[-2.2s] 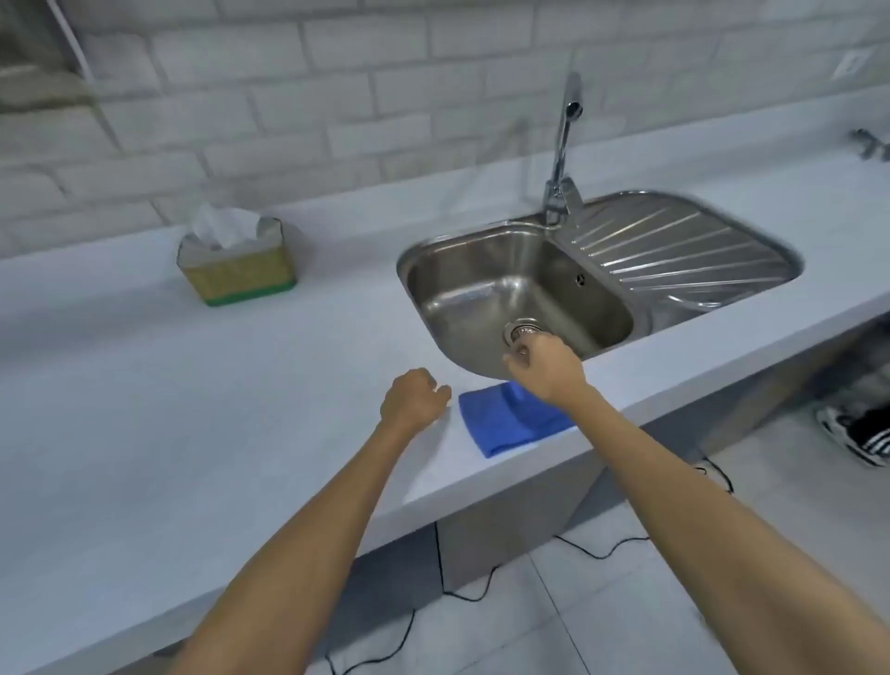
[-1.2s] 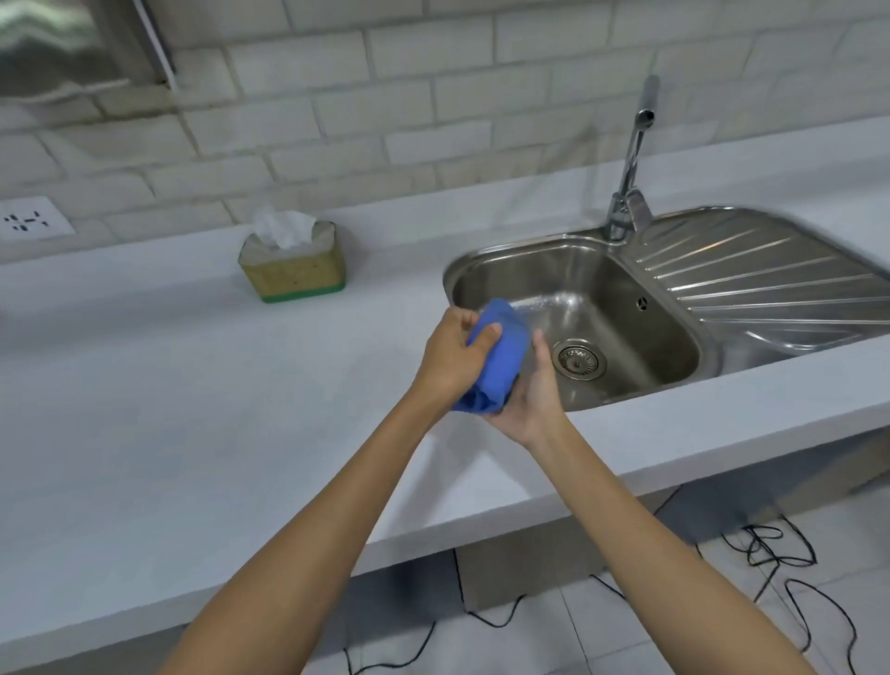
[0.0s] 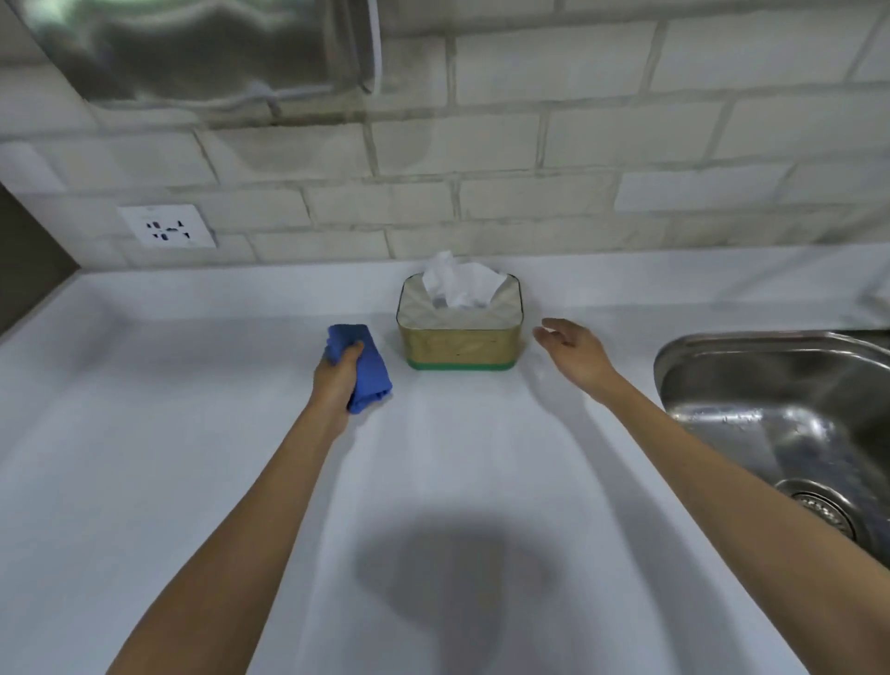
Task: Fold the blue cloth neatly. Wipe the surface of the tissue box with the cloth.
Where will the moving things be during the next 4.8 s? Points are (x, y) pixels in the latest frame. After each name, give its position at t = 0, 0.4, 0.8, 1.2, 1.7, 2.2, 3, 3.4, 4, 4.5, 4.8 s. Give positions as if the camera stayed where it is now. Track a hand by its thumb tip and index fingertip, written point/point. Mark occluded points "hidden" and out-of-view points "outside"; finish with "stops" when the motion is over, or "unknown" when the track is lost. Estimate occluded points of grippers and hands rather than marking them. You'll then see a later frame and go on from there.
blue cloth: (362, 366) (386, 336) (395, 392) (400, 517) (412, 564) (417, 526) (429, 532) (418, 561) (469, 534) (465, 504) (462, 554)
tan and green tissue box: (460, 324) (460, 324) (476, 377) (513, 511) (543, 584) (541, 538) (543, 545) (550, 563) (555, 537) (545, 522) (539, 524)
left hand: (361, 345)/(367, 357) (389, 309)/(390, 324) (399, 360)/(400, 373) (408, 474)/(411, 494) (419, 510)/(419, 548) (432, 470)/(429, 504) (417, 484)/(437, 482) (416, 531)/(438, 528) (485, 550)/(473, 482) (471, 532)/(473, 477) (457, 586)/(481, 528)
right hand: (534, 328)/(539, 320) (516, 317)/(509, 324) (540, 383)/(531, 369) (600, 505)/(593, 488) (642, 527)/(643, 552) (620, 473)/(618, 491) (606, 630)/(615, 484) (609, 636)/(622, 504) (603, 614)/(615, 490) (601, 604)/(611, 483) (599, 603)/(611, 483)

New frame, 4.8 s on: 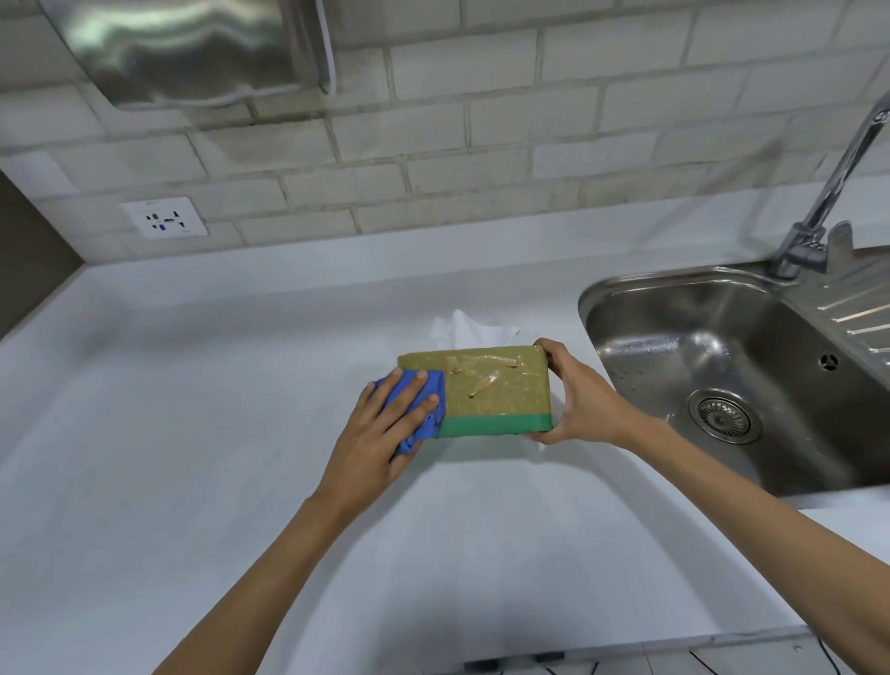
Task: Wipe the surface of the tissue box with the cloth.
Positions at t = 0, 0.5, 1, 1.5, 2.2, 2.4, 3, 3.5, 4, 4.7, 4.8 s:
blue cloth: (419, 405) (419, 403) (420, 391) (425, 389) (443, 378) (434, 402) (450, 381) (448, 370) (468, 367) (488, 400) (466, 390)
left hand: (418, 430)/(432, 388) (419, 426)/(428, 386) (424, 416)/(435, 378) (424, 417)/(440, 380) (467, 412)/(476, 372) (435, 435)/(452, 395) (487, 402)/(474, 369) (481, 387)/(469, 360) (498, 389)/(493, 359) (513, 427)/(511, 396) (494, 410)/(489, 381)

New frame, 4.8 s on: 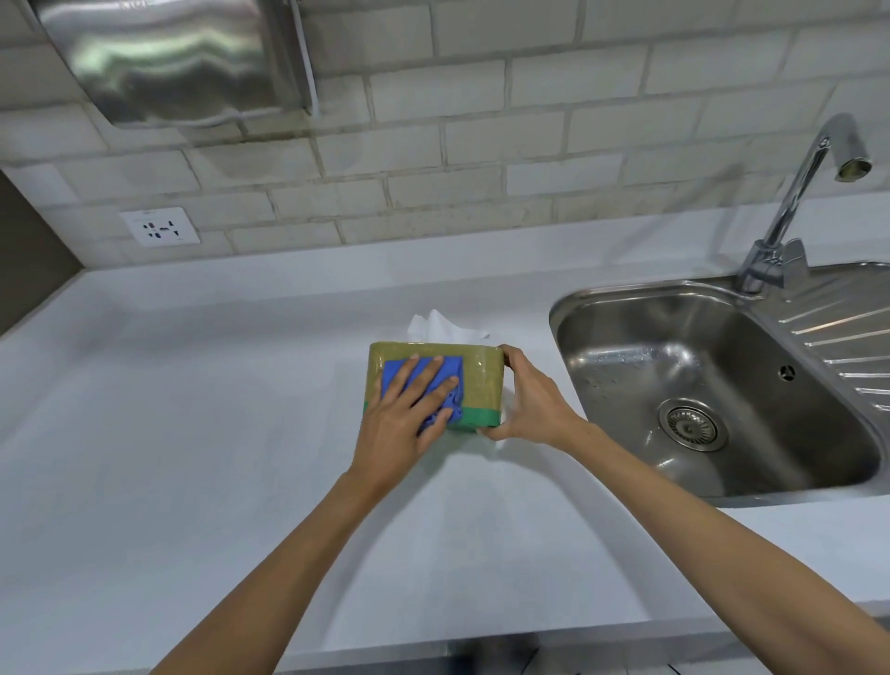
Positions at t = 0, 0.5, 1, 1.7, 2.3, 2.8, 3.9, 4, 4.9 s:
blue cloth: (424, 388) (393, 373) (447, 384) (407, 445) (391, 438) (372, 368) (396, 399) (397, 396) (352, 410)
tan and green tissue box: (435, 385) (439, 386) (431, 387) (435, 408) (440, 412) (446, 392) (466, 377) (471, 380) (441, 401)
left hand: (448, 407)/(447, 380) (411, 380)/(397, 358) (473, 393)/(457, 368) (395, 419)/(399, 426) (405, 419)/(386, 417) (382, 361)/(372, 341) (401, 370)/(405, 387) (406, 367)/(407, 378) (379, 382)/(367, 404)
right hand: (477, 430)/(489, 357) (476, 434)/(490, 357) (482, 434)/(490, 363) (477, 473)/(461, 412) (473, 485)/(473, 435) (529, 317)/(528, 330) (527, 355)/(521, 366) (534, 366)/(531, 368) (493, 355)/(499, 357)

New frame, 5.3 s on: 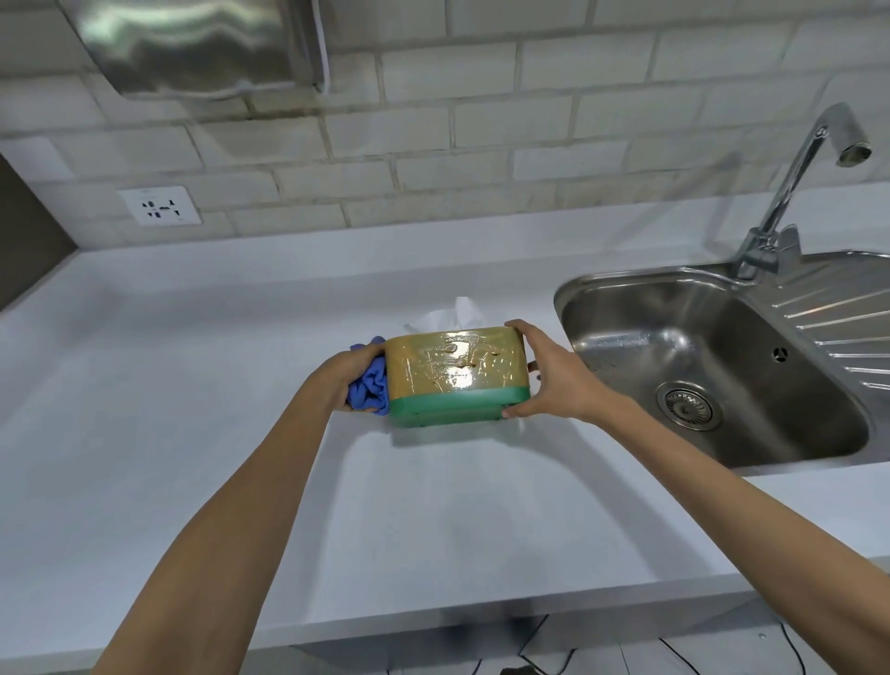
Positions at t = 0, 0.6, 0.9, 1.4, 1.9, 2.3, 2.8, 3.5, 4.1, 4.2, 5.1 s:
blue cloth: (369, 380) (402, 357) (411, 362) (413, 371) (415, 379) (419, 372) (426, 377) (436, 339) (472, 366) (455, 377) (460, 359)
left hand: (392, 346)/(380, 367) (418, 358)/(396, 319) (430, 377)/(426, 343) (430, 390)/(433, 358) (428, 398)/(425, 353) (438, 392)/(441, 359) (442, 396)/(446, 367) (459, 357)/(459, 329) (492, 388)/(495, 358) (470, 398)/(475, 368) (480, 372)/(473, 351)

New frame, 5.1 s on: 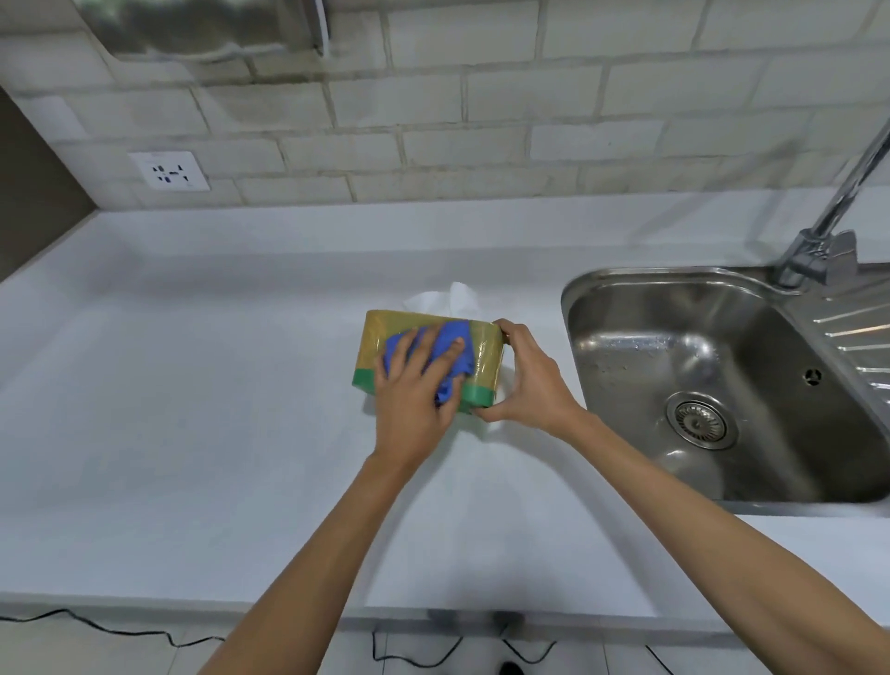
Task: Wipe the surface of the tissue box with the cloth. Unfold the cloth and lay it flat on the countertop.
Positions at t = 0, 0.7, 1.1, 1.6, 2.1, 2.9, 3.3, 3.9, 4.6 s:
blue cloth: (434, 356) (388, 349) (456, 376) (348, 399) (366, 378) (418, 436) (458, 463) (642, 500) (715, 557)
tan and green tissue box: (430, 358) (435, 361) (425, 357) (429, 378) (438, 366) (438, 342) stops
left hand: (453, 372)/(450, 348) (402, 359)/(390, 338) (478, 393)/(477, 352) (339, 364)/(352, 374) (356, 352)/(363, 358) (409, 396)/(448, 407) (462, 433)/(489, 432) (579, 474)/(587, 472) (635, 505)/(605, 477)
right hand: (473, 409)/(489, 330) (467, 413)/(485, 332) (469, 412)/(485, 334) (477, 428)/(482, 343) (462, 449)/(501, 360) (434, 421)/(442, 401) (451, 453)/(463, 438) (720, 492)/(735, 503) (758, 504)/(779, 490)

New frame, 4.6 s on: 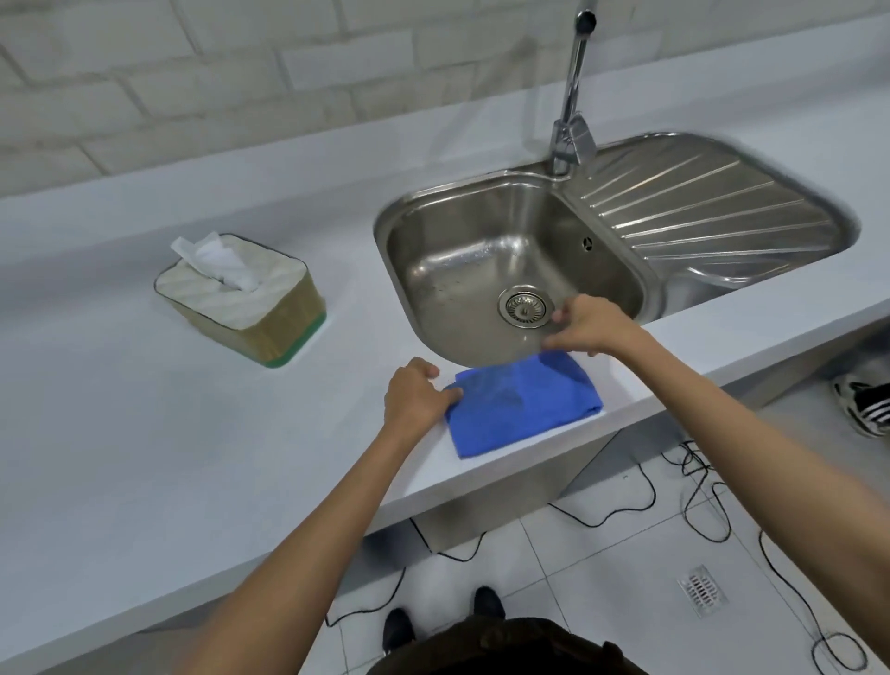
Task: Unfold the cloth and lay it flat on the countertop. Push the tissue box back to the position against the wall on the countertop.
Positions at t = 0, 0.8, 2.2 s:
tan and green tissue box: (242, 301) (246, 291) (201, 212)
left hand: (459, 386)/(434, 374) (266, 308)/(277, 326) (101, 176)/(123, 193)
right hand: (542, 349)/(556, 333) (292, 206)/(289, 214) (247, 199)/(253, 202)

